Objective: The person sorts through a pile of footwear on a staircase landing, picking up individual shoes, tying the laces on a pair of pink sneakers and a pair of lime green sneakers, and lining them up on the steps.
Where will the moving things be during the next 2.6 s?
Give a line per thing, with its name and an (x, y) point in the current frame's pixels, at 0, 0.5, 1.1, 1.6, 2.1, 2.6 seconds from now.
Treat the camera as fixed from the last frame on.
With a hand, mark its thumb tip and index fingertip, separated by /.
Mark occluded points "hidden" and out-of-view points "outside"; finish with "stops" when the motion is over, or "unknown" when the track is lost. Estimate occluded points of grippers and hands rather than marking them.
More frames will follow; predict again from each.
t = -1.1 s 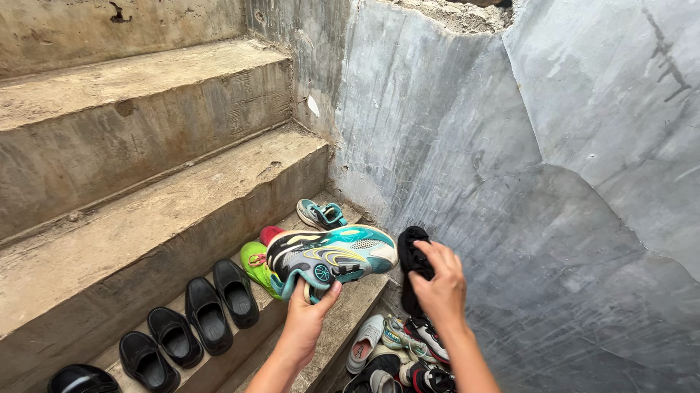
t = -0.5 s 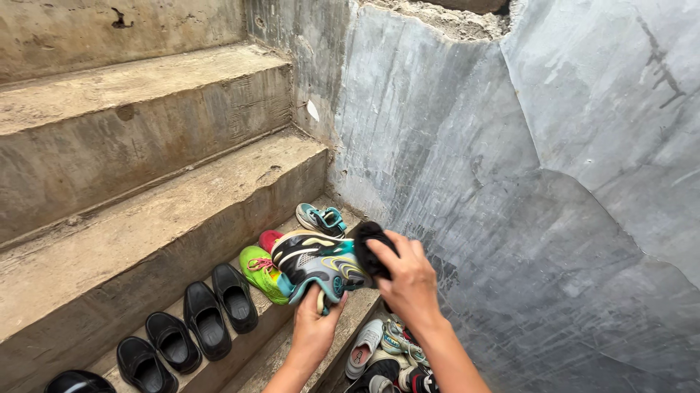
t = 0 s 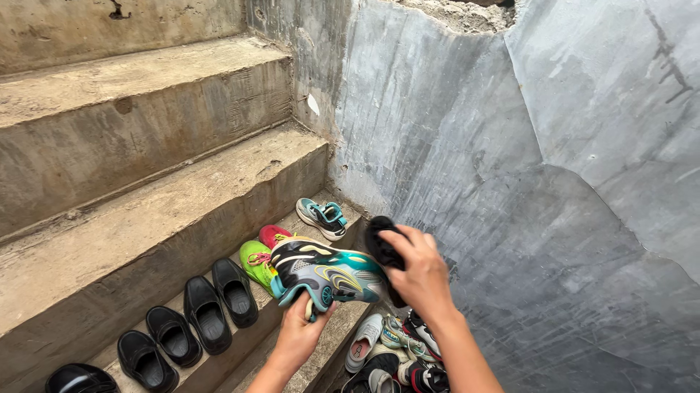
teal and gray sneaker: (326, 274) (322, 276) (325, 279) (331, 294) (325, 297) (332, 281)
black cloth: (383, 242) (388, 255) (363, 250) (393, 262) (340, 285) (376, 240)
left hand: (335, 305)/(329, 292) (318, 298)/(315, 284) (318, 287)/(317, 276) (304, 306)/(311, 299) (295, 301)/(307, 301) (288, 286)/(307, 285)
right hand: (392, 268)/(385, 235) (390, 279)/(390, 246) (370, 283)/(364, 250) (394, 278)/(394, 250) (350, 312)/(341, 282) (381, 259)/(382, 226)

